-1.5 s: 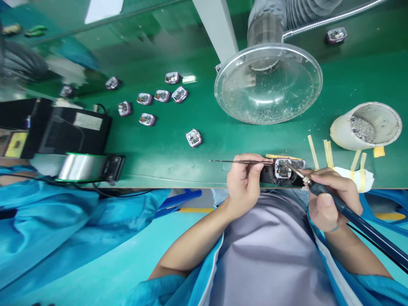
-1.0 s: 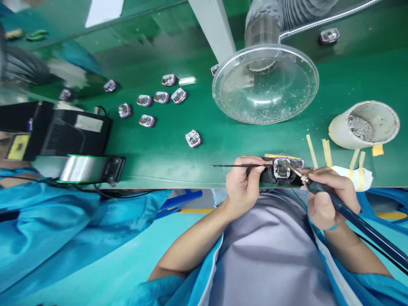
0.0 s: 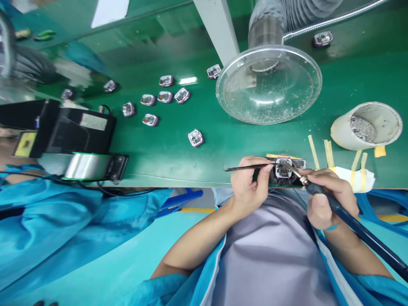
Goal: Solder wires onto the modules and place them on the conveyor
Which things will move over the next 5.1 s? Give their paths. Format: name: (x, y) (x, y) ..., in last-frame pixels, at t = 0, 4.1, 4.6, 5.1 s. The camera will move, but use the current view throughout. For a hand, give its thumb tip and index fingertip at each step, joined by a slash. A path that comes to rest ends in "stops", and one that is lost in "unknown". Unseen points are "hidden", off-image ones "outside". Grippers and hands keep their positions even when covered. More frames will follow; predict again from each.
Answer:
blue soldering iron: (340, 209) hidden (335, 187) (382, 203)
black tweezers: (250, 167) (225, 143) stops
small purple module: hidden (203, 71) (280, 165) (290, 171)
left hand: (269, 165)/(270, 163) (211, 76)/(205, 60) (282, 171)/(287, 152) (291, 178)/(301, 163)

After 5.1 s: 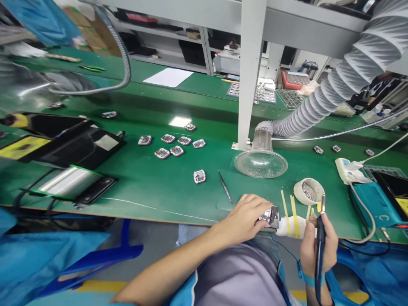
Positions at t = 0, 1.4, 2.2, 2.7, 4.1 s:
blue soldering iron: (320, 242) (301, 247) (298, 241) (277, 227) (283, 227)
black tweezers: (225, 187) (225, 187) (225, 187) (225, 186) (243, 200)
thin solder wire: (163, 210) (201, 194) (198, 198) (198, 207) (198, 207)
left hand: (267, 222)/(275, 209) (246, 218)/(257, 216) (248, 216)/(256, 212) (216, 185)/(219, 186) (254, 203)/(253, 203)
right hand: (305, 223)/(319, 214) (283, 231)/(281, 223) (286, 230)/(284, 220) (265, 232)/(276, 205) (269, 227)/(280, 203)

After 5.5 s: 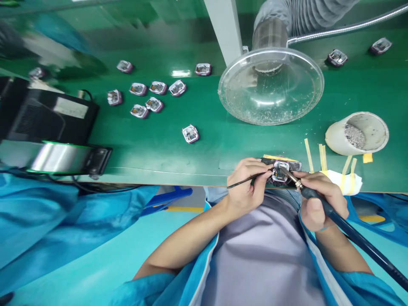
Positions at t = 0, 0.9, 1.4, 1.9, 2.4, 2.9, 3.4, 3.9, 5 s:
blue soldering iron: (335, 216) (336, 213) (337, 213) (337, 213) (333, 214) (333, 215) (341, 202) (345, 181) (321, 194)
black tweezers: (249, 178) (245, 174) (243, 175) (247, 176) (249, 174) (249, 176) (236, 150) (226, 138) (226, 138)
small purple module: (280, 172) (280, 172) (280, 172) (280, 172) (280, 172) (280, 172) (280, 172) (292, 180) hidden
left hand: (269, 172)/(268, 170) (266, 171)/(266, 168) (264, 172)/(265, 170) (267, 171)/(267, 170) (268, 168)/(267, 168) (270, 169)/(268, 168) (234, 146)/(238, 141) (294, 184)/(295, 178) (143, 55)/(132, 52)
right hand: (306, 198)/(302, 181) (313, 197)/(306, 181) (314, 196)/(306, 179) (314, 196)/(307, 180) (305, 196)/(302, 182) (306, 195)/(303, 181) (325, 188)/(325, 167) (337, 184)/(342, 162) (303, 181)/(312, 162)

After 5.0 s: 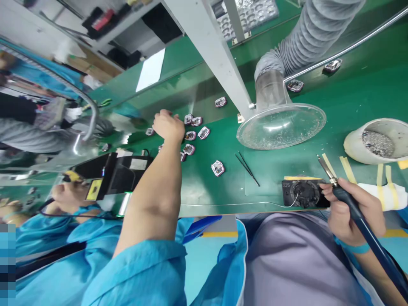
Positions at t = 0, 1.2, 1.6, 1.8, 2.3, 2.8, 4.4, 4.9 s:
blue soldering iron: (355, 213) (351, 216) (350, 216) (351, 217) (362, 217) outside hidden (370, 240)
small purple module: (221, 102) hidden (212, 111) (210, 112) (282, 189) (305, 193) stops
right hand: (331, 201)/(335, 178) (323, 199)/(334, 179) (322, 200)/(333, 181) (324, 200)/(334, 182) (331, 197)/(339, 178) (366, 198)/outside unknown

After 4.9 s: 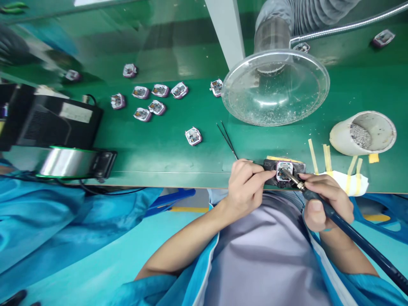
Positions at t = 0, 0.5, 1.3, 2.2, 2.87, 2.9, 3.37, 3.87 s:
blue soldering iron: (334, 218) (335, 214) (337, 208) (320, 200) (321, 200) (320, 200) (326, 203) (338, 213)
black tweezers: (228, 141) (228, 141) (228, 141) (235, 150) (247, 167) (248, 167) (252, 179) (252, 179)
left hand: (262, 176)/(276, 174) (263, 174)/(276, 174) (239, 158)/(252, 149) (238, 155)/(238, 157) (266, 166)/(268, 164) (266, 166)/(269, 165) (270, 171)/(275, 170) (269, 170)/(274, 172)

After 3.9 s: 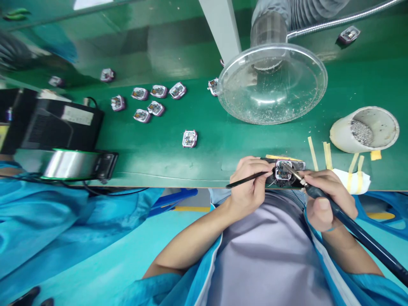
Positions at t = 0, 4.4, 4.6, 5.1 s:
blue soldering iron: (338, 212) hidden (341, 210) (345, 203)
black tweezers: (249, 178) (252, 187) (252, 186) (235, 148)
left hand: (268, 169)/(273, 171) (268, 172)/(275, 174) (270, 173)/(275, 173) (229, 141)/(236, 134)

